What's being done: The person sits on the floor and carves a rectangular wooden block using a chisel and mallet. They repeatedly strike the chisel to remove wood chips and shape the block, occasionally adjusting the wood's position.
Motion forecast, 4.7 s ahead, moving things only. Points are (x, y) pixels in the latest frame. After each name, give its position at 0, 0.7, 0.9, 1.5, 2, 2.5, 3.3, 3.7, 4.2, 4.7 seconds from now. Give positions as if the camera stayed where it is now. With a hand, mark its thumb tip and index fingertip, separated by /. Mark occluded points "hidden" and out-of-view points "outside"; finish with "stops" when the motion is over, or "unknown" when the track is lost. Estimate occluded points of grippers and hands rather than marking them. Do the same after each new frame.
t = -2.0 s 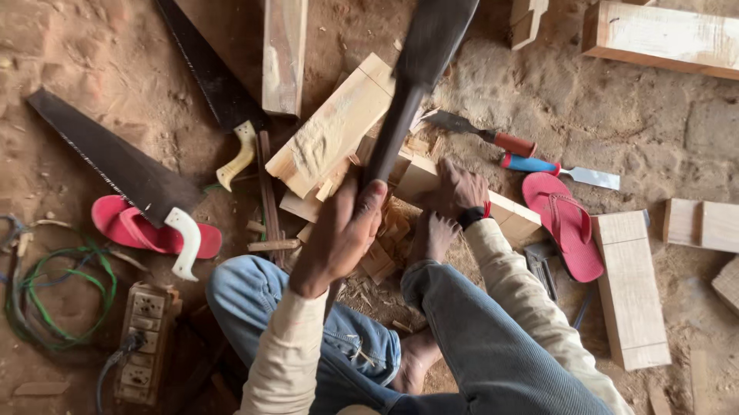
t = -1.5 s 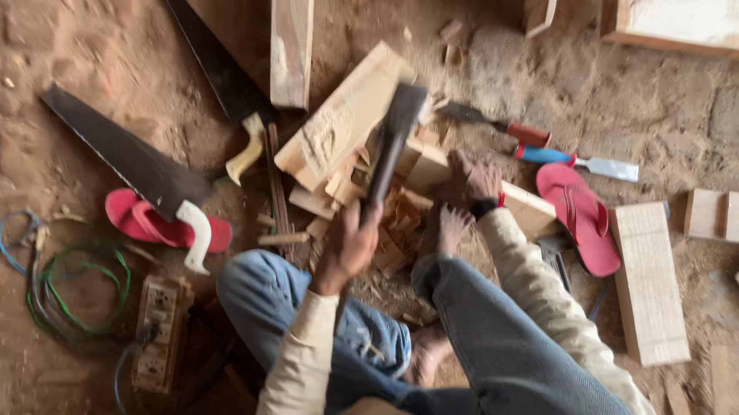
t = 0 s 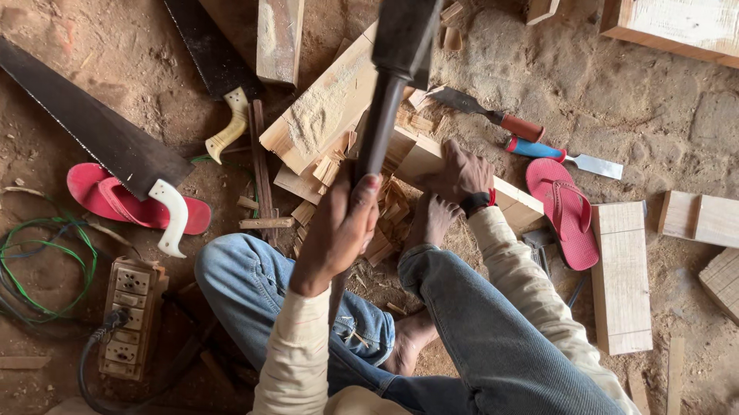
long-handled metal adze hammer: (388, 98) (411, 148) (426, 90) (417, 51) (388, 156) (358, 308) outside hidden hidden hidden
notched rectangular wooden block: (462, 182) (467, 179) (468, 181) (464, 180) (471, 181) (477, 194) outside (482, 307) (463, 265) (489, 196)
left hand: (371, 186)/(378, 199) (390, 184)/(386, 194) (388, 176)/(385, 183) (385, 160)/(386, 164) (364, 200)/(359, 211) (342, 290)/(330, 272) (384, 276)/(345, 239) (395, 277)/(373, 243) (390, 268)/(368, 220) (421, 174)/(423, 146)
right hand: (416, 181)/(448, 160) (417, 173)/(450, 151) (419, 177)/(449, 153) (421, 177)/(449, 155) (427, 175)/(449, 149) (391, 151)/(409, 140) (543, 323)/(549, 310) (617, 274)/(645, 237) (582, 225)/(576, 203) (546, 208)/(555, 192)

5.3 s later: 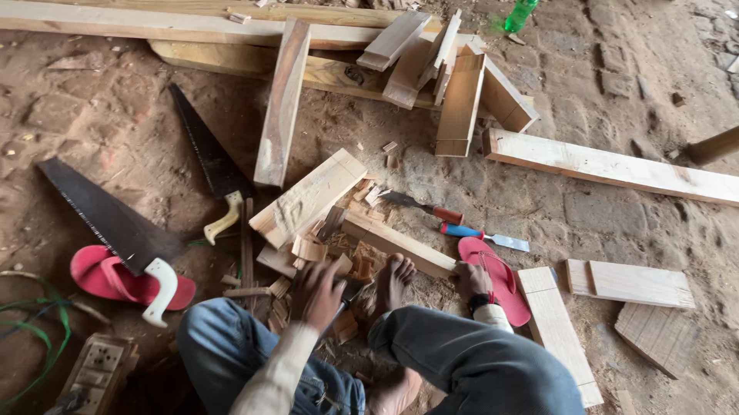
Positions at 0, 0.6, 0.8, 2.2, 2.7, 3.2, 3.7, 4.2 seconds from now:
long-handled metal adze hammer: (346, 297) (327, 314) (326, 315) (326, 307) (335, 300) (335, 299) (283, 213) (259, 288)
notched rectangular wooden block: (404, 247) (394, 253) (389, 254) (387, 261) (397, 258) stops
chisel with red-brown handle: (425, 207) (425, 207) (425, 207) (425, 207) (425, 207) (446, 192) (402, 237) (409, 246)
left hand: (342, 283)/(334, 266) (340, 321)/(329, 320) (343, 321)/(329, 314) (341, 324)/(327, 322) (340, 327)/(328, 324) (350, 320)/(336, 311) (354, 256)/(349, 241) (332, 269)/(340, 254)
right hand: (448, 274)/(453, 270) (444, 274)/(449, 261) (441, 276)/(448, 263) (440, 292)/(448, 282) (450, 230)/(458, 208) (439, 187)/(452, 181) (367, 247)/(375, 228) (365, 252)/(379, 244)

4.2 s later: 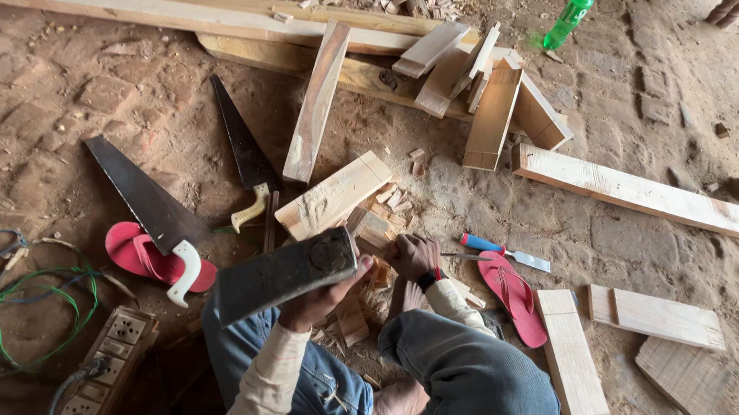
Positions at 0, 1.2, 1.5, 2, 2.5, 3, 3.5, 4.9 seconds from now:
long-handled metal adze hammer: (300, 277) (258, 296) (264, 296) (288, 287) (308, 202) (362, 210) (366, 213) (277, 256)
chisel with red-brown handle: (430, 254) (403, 205) (400, 208) (394, 215) (391, 221) (397, 231) (394, 236) (405, 200)
left hand: (355, 267)/(365, 254) (331, 265)/(312, 264) (340, 263)/(322, 263) (361, 268)/(354, 267) (368, 244)/(345, 236) (362, 244)/(353, 229) (354, 244)/(350, 220) (343, 256)/(339, 249)
right hand: (385, 255)/(400, 249) (401, 190)/(410, 182) (397, 189)/(400, 189) (389, 200)/(389, 197) (376, 217)/(382, 214) (375, 225)/(378, 208) (384, 235)/(388, 203) (400, 170)/(410, 178)

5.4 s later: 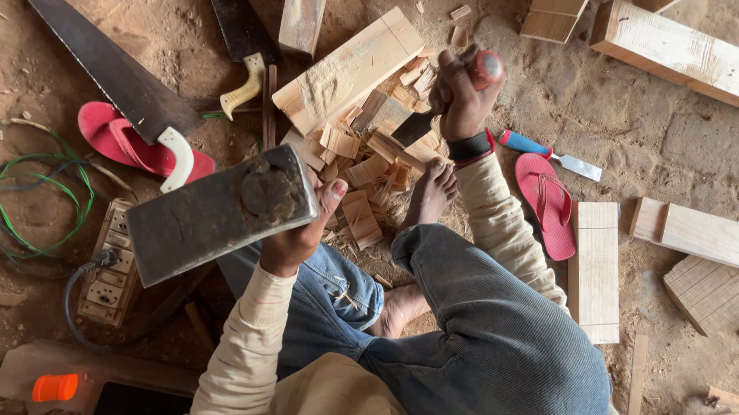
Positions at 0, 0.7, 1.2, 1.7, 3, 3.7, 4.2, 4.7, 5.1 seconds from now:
long-handled metal adze hammer: (237, 213) (232, 211) (257, 181) (376, 114) (380, 116) (381, 111) (283, 181) (264, 204) (256, 224)
chisel with red-brown handle: (447, 99) (442, 91) (434, 110) (420, 137) hidden hidden (408, 127) (496, 101) (441, 104)
left hand: (341, 185)/(325, 195) (335, 188)/(337, 175) (354, 180)/(345, 173) (388, 119)/(372, 117) (392, 153)/(378, 134) (392, 157)/(383, 123) (366, 161)/(365, 145) (348, 179)/(347, 164) (339, 190)/(343, 176)
right hand: (446, 56)/(459, 67) (441, 47)/(452, 54) (429, 95)/(436, 77) (410, 131)/(421, 94) (401, 136)/(411, 96) (399, 135)/(400, 96) (385, 129)/(395, 127) (532, 82)/(515, 93) (446, 68)/(458, 73)

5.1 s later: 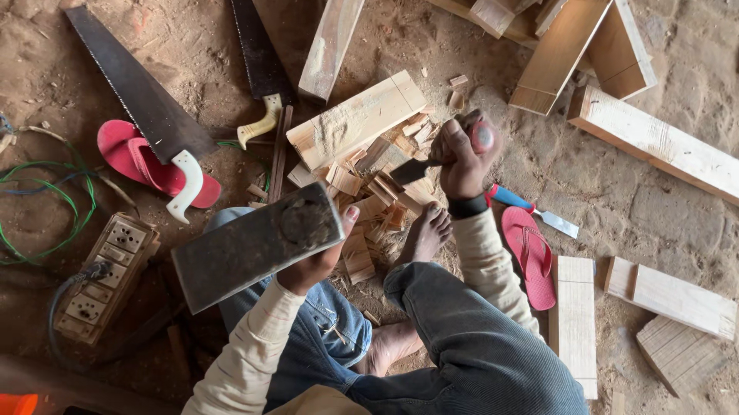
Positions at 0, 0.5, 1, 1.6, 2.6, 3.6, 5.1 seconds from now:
long-handled metal adze hammer: (268, 246) (265, 251) (265, 248) (376, 146) (319, 151) (326, 107) (323, 183)
chisel with red-brown handle: (445, 156) (436, 163) (439, 164) (430, 175) (478, 151) hidden hidden
left hand: (348, 222)/(353, 209) (351, 219)/(347, 206) (356, 221)/(347, 208) (407, 161)/(410, 145) (366, 151)/(356, 124) (407, 165)/(400, 160) (419, 198)/(404, 178)
right hand: (451, 127)/(461, 132) (443, 138)/(450, 152) (448, 142)/(452, 153) (412, 152)/(419, 140) (473, 147)/(463, 150) (392, 160)/(409, 138) (400, 168)/(397, 148)

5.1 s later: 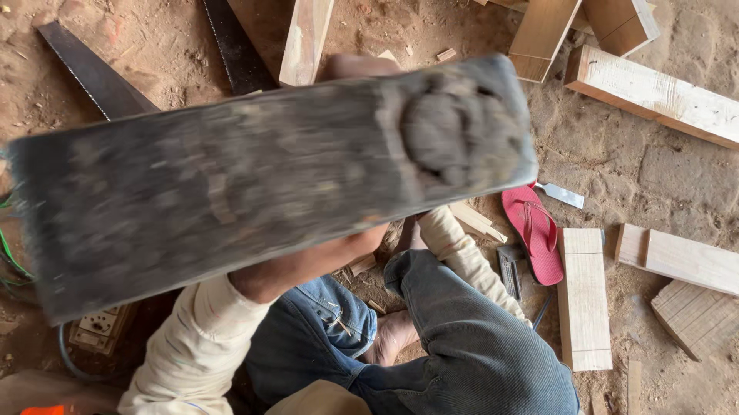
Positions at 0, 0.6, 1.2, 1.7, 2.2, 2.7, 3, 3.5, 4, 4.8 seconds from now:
long-handled metal adze hammer: (289, 184) (350, 133) (285, 229) (280, 271) (283, 240) (282, 236) (286, 235) (239, 34) (365, 54) hidden
chisel with red-brown handle: hidden hidden (426, 166) (429, 169) (441, 101) (414, 126) (412, 125) (408, 133) (402, 138) (400, 142)
left hand: (390, 190)/(373, 170) (398, 172)/(390, 152) (364, 201)/(357, 197) (364, 235)/(345, 237) (340, 194)/(331, 194) (371, 208)/(358, 215) (361, 200)/(354, 194) (329, 123)/(327, 85) (378, 145)/(366, 129) outside
right hand: (388, 155)/(383, 135) (387, 163)/(391, 134) (387, 162)/(401, 169) (379, 176)/(396, 178) (443, 86)/(458, 69) (409, 94)/(420, 102) (400, 94)/(411, 103) (388, 130)/(394, 126) (380, 137)/(386, 125) (379, 137)/(391, 138)

